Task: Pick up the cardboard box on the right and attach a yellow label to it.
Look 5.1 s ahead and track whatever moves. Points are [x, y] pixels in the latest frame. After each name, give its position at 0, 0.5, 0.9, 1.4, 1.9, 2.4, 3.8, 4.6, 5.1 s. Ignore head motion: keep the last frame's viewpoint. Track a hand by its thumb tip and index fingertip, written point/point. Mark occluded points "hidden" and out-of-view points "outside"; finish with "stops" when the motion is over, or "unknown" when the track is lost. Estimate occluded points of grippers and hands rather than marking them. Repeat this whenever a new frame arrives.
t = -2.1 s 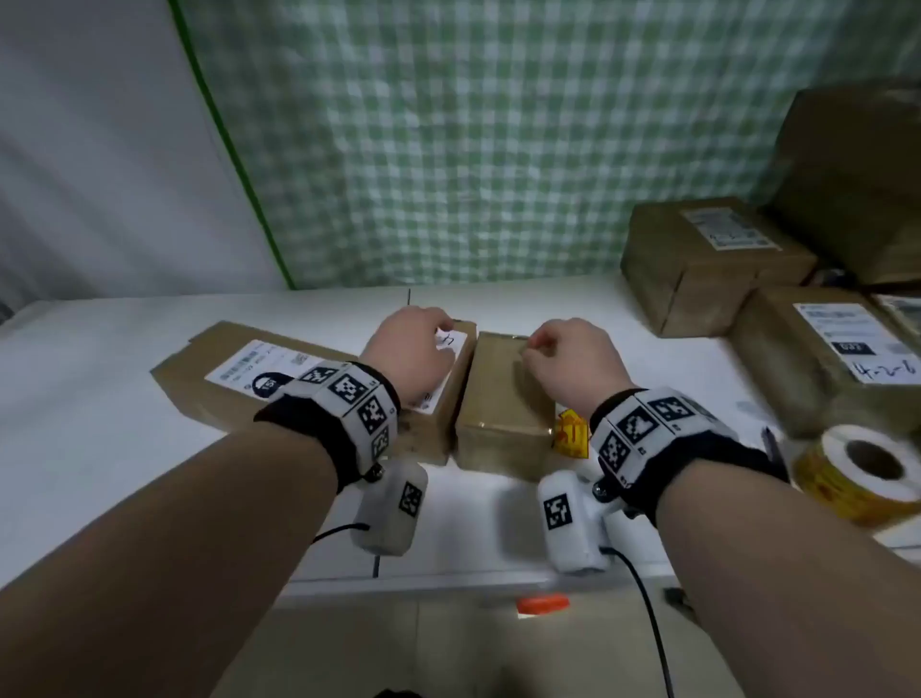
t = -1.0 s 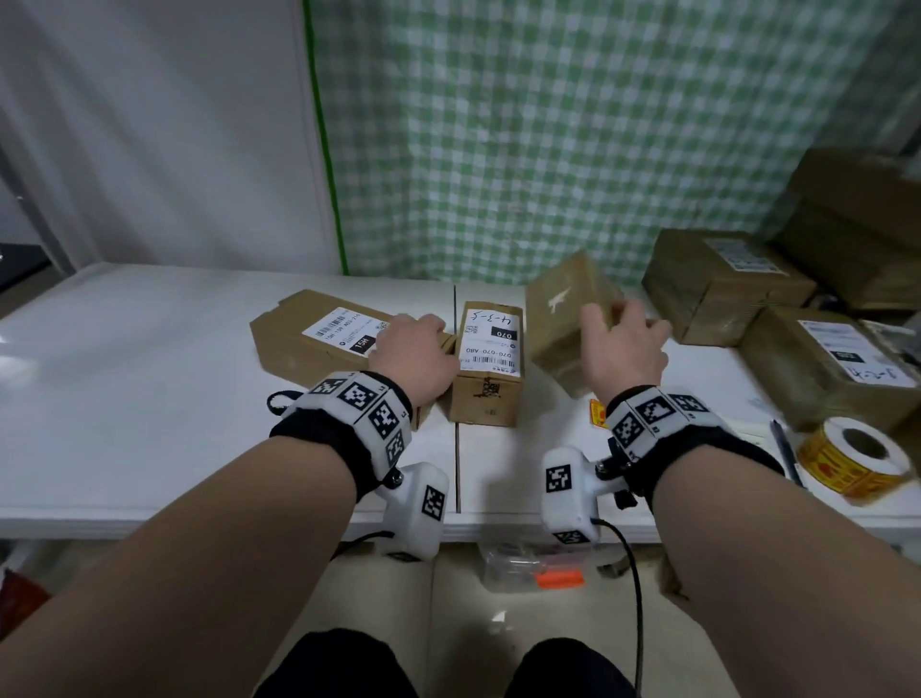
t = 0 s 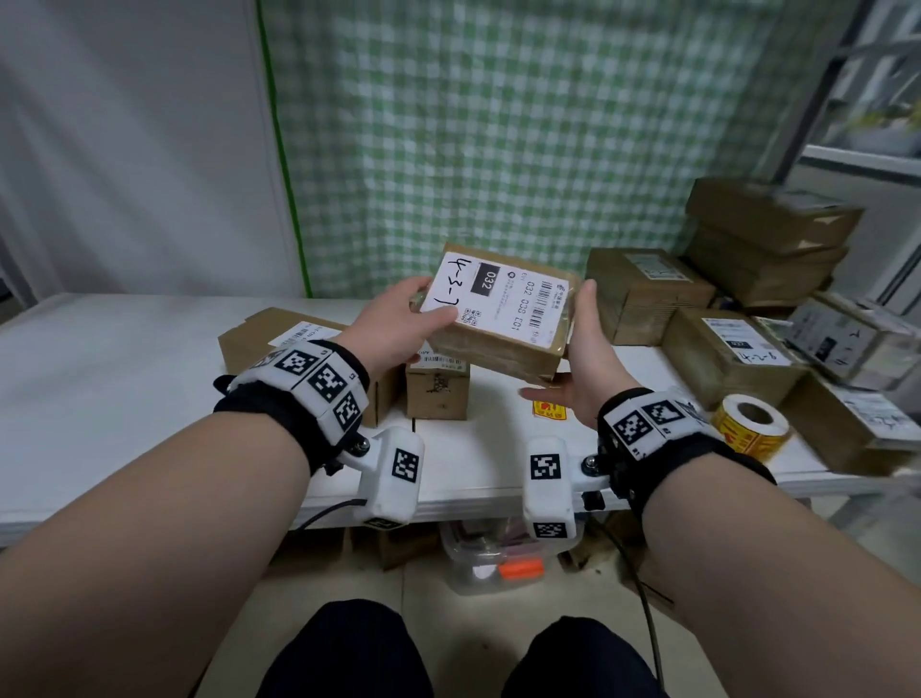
taped cardboard box marked 4-3-7: [501, 311] [538, 343] [516, 383] [489, 381] [482, 391] [479, 397] [491, 409] stops
yellow fragile label: [548, 409] [548, 409] [548, 409] [560, 391] [553, 390] [550, 359] [480, 358] [498, 367] [497, 369]
left hand: [456, 304]/[440, 278] [526, 322]/[476, 312] [493, 348]/[465, 349] [466, 346]/[436, 336] [453, 361]/[445, 371] [442, 360]/[440, 370] [475, 355]/[471, 327] [490, 368]/[486, 379] [492, 363]/[492, 377]
right hand: [583, 276]/[541, 300] [609, 302]/[560, 345] [594, 355]/[571, 389] [548, 415]/[544, 416] [552, 403]/[543, 405] [572, 358]/[570, 331] [499, 375]/[502, 382] [496, 374]/[501, 383] [494, 361]/[505, 380]

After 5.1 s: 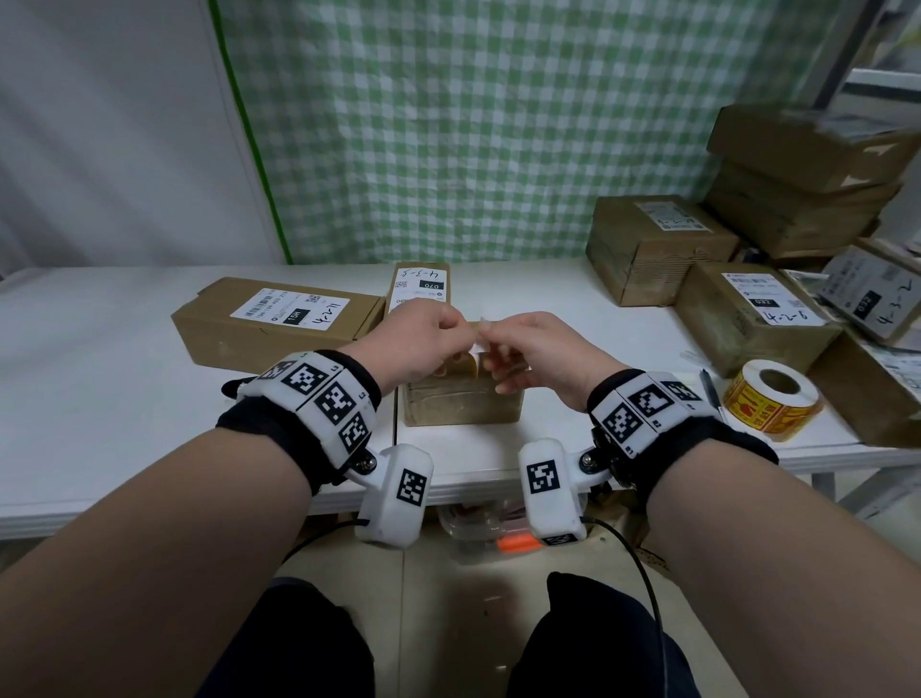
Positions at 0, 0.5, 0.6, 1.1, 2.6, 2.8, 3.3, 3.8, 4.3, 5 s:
yellow fragile label: [476, 343] [481, 329] [484, 329] [490, 340] [480, 341] [480, 341] [479, 348] [477, 327] [476, 322] [475, 290]
left hand: [472, 335]/[471, 352] [484, 319]/[480, 333] [481, 317]/[478, 326] [481, 335]/[485, 337] [477, 323]/[481, 321] [478, 316]/[488, 311] [486, 314]/[491, 321] [464, 303]/[471, 307] [454, 298]/[464, 306] [489, 312]/[497, 311]
right hand: [473, 333]/[485, 355] [480, 315]/[485, 329] [487, 312]/[494, 325] [484, 307]/[487, 339] [478, 307]/[481, 336] [477, 308]/[488, 329] [469, 315]/[488, 337] [495, 297]/[490, 313] [502, 296]/[498, 312] [478, 310]/[484, 312]

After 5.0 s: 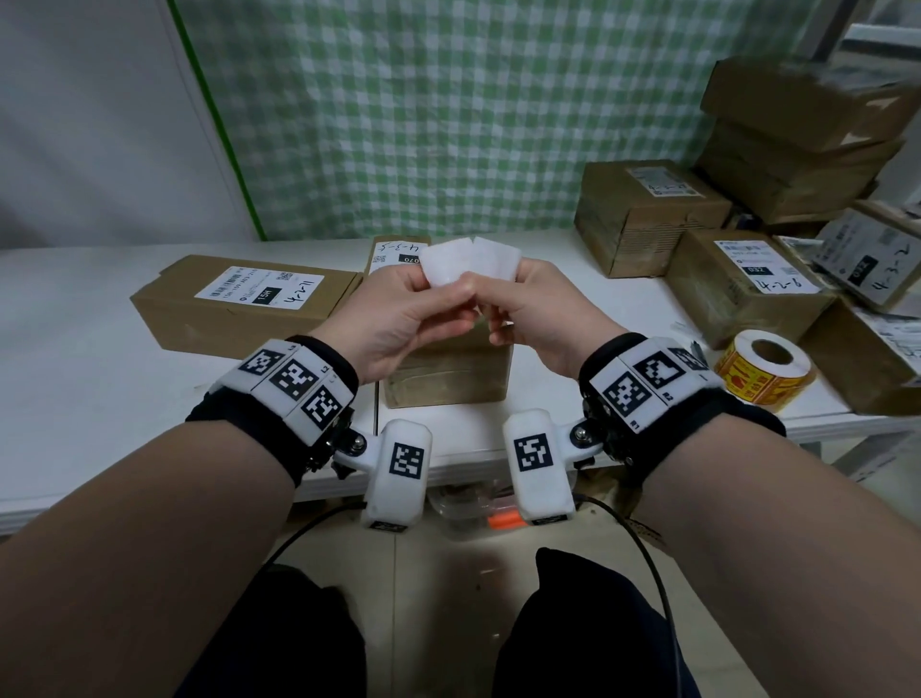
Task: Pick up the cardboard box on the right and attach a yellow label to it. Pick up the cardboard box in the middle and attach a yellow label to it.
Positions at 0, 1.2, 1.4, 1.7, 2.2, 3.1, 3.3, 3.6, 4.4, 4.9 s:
taped cardboard box marked 4-3-7: [449, 370] [449, 370] [449, 370] [449, 370] [449, 370] [449, 370] [449, 370] [449, 370] [456, 303] [493, 246]
yellow fragile label: [453, 262] [433, 303] [454, 313] [454, 298] [453, 301] [442, 327] [438, 334] [449, 332] [478, 326] [470, 286]
left hand: [469, 285]/[478, 285] [442, 313]/[438, 295] [465, 297]/[447, 299] [443, 274]/[455, 291] [439, 314]/[444, 291] [434, 328]/[450, 308] [432, 327]/[445, 305] [444, 377]/[437, 300] [444, 301]/[403, 252] [452, 224]/[432, 181]
right hand: [457, 283]/[464, 286] [530, 361]/[554, 327] [521, 296]/[536, 283] [462, 300]/[475, 298] [468, 278]/[485, 279] [459, 325]/[440, 310] [453, 328]/[440, 308] [449, 377]/[445, 300] [498, 269]/[521, 275] [519, 274]/[550, 233]

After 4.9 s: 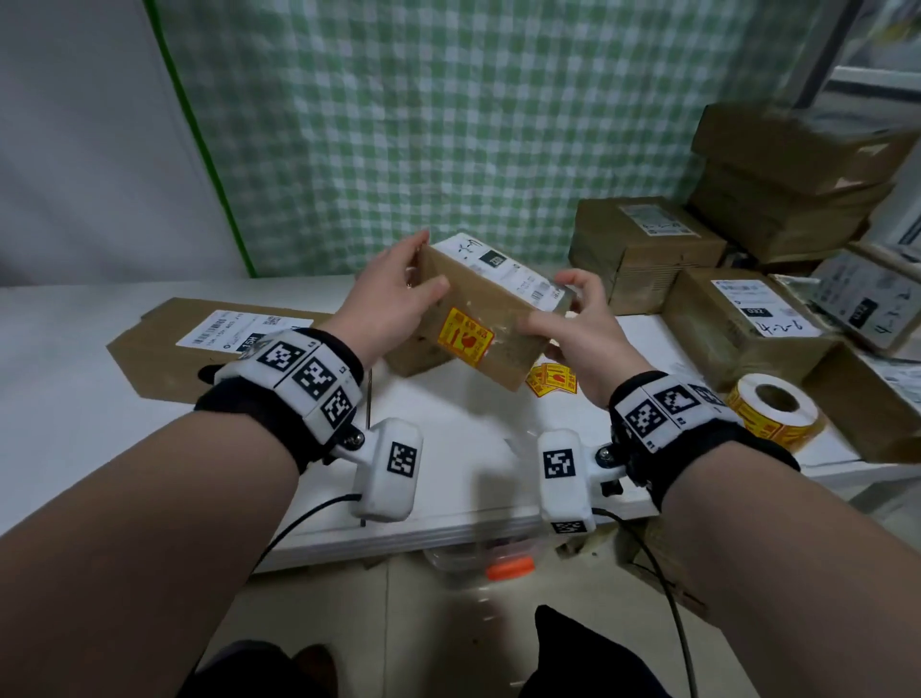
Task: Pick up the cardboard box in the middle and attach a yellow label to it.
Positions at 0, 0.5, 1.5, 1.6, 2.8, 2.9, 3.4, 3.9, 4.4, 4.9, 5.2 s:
taped cardboard box marked 4-3-7: [489, 308] [494, 270] [498, 293] stops
INS BAHA cardboard box: [413, 354] [409, 312] [406, 313] [409, 307] [441, 397] [441, 402] [450, 399] [442, 401] [432, 419] [414, 456] [414, 456]
yellow fragile label: [465, 335] [465, 286] hidden hidden [460, 308] stops
yellow fragile label: [548, 379] [548, 379] hidden hidden [538, 379] [537, 379] [538, 381] [532, 373] [474, 339] [411, 385] [400, 401]
left hand: [445, 274]/[425, 228] [431, 332]/[404, 291] [385, 319]/[371, 277] [390, 302]/[356, 264] [397, 342]/[388, 361] [394, 348]/[386, 364] [470, 421]/[436, 344] [454, 425]/[423, 347] [437, 393]/[418, 345] [390, 383]/[407, 359] [376, 394]/[381, 381]
right hand: [515, 324]/[547, 280] [496, 291]/[527, 272] [416, 310]/[447, 287] [439, 297]/[463, 278] [555, 379]/[546, 355] [559, 378]/[549, 355] [551, 382]/[555, 370] [545, 381]/[546, 380] [485, 355]/[484, 345] [440, 389]/[442, 391] [433, 404]/[430, 412]

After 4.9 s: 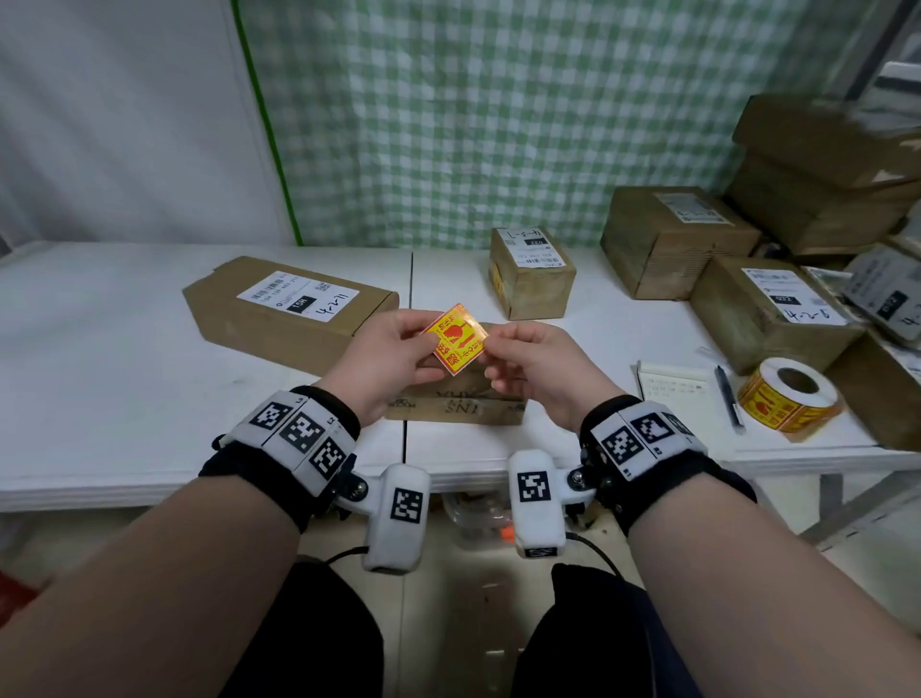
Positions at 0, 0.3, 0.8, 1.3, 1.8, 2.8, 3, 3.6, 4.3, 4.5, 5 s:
yellow fragile label: [456, 338] [446, 351] [447, 352] [462, 354] [454, 341] [488, 350] [485, 363] [474, 366] [476, 355] stops
left hand: [437, 335]/[453, 315] [425, 345]/[431, 332] [445, 357]/[448, 340] [455, 363]/[458, 350] [451, 356]/[447, 345] [472, 365]/[476, 368] [469, 370]/[472, 376] [458, 361]/[467, 371] [468, 353]/[475, 352] [474, 349]/[477, 351] [463, 342]/[469, 350]
right hand: [482, 343]/[485, 344] [475, 357]/[473, 362] [474, 371]/[473, 372] [477, 360]/[477, 367] [467, 377]/[467, 379] [476, 375]/[476, 381] [474, 381]/[477, 391] [470, 365]/[479, 372] [467, 353]/[477, 352] [472, 355]/[484, 356] [505, 348]/[515, 345]

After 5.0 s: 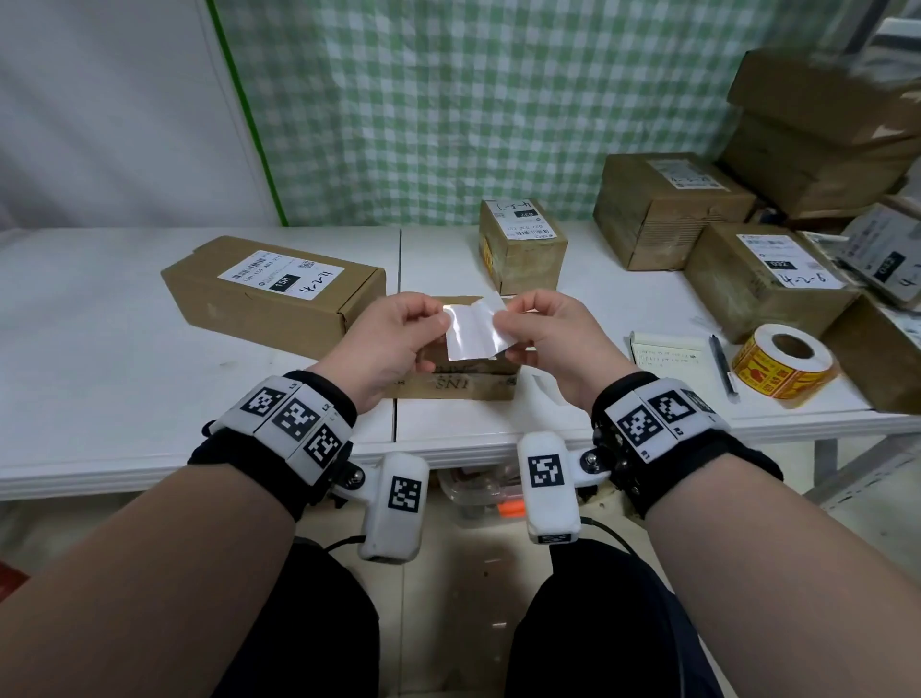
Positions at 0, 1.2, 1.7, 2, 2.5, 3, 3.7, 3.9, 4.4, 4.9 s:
INS BAHA cardboard box: [455, 368] [455, 368] [455, 368] [455, 368] [455, 368] [455, 368] [455, 368] [455, 368] [441, 345] [457, 265]
yellow fragile label: [465, 332] [462, 290] [458, 291] [449, 277] [446, 305] [445, 311] [447, 325] [450, 328] [449, 320] [476, 276]
white label backing paper: [495, 324] [557, 297] hidden hidden hidden hidden hidden hidden hidden hidden
left hand: [449, 315]/[455, 322] [437, 297]/[439, 288] [435, 294]/[437, 287] [426, 289]/[428, 283] [427, 301]/[422, 284] [435, 313]/[426, 298] [442, 376]/[443, 293] [446, 376]/[446, 292] [414, 367]/[401, 302] [445, 280]/[393, 227]
right hand: [492, 320]/[502, 316] [566, 313]/[573, 297] [550, 315]/[544, 315] [470, 284]/[475, 293] [458, 298]/[473, 322] [454, 311]/[477, 332] [446, 358]/[451, 287] [440, 369]/[451, 288] [454, 383]/[480, 295] [496, 317]/[520, 238]

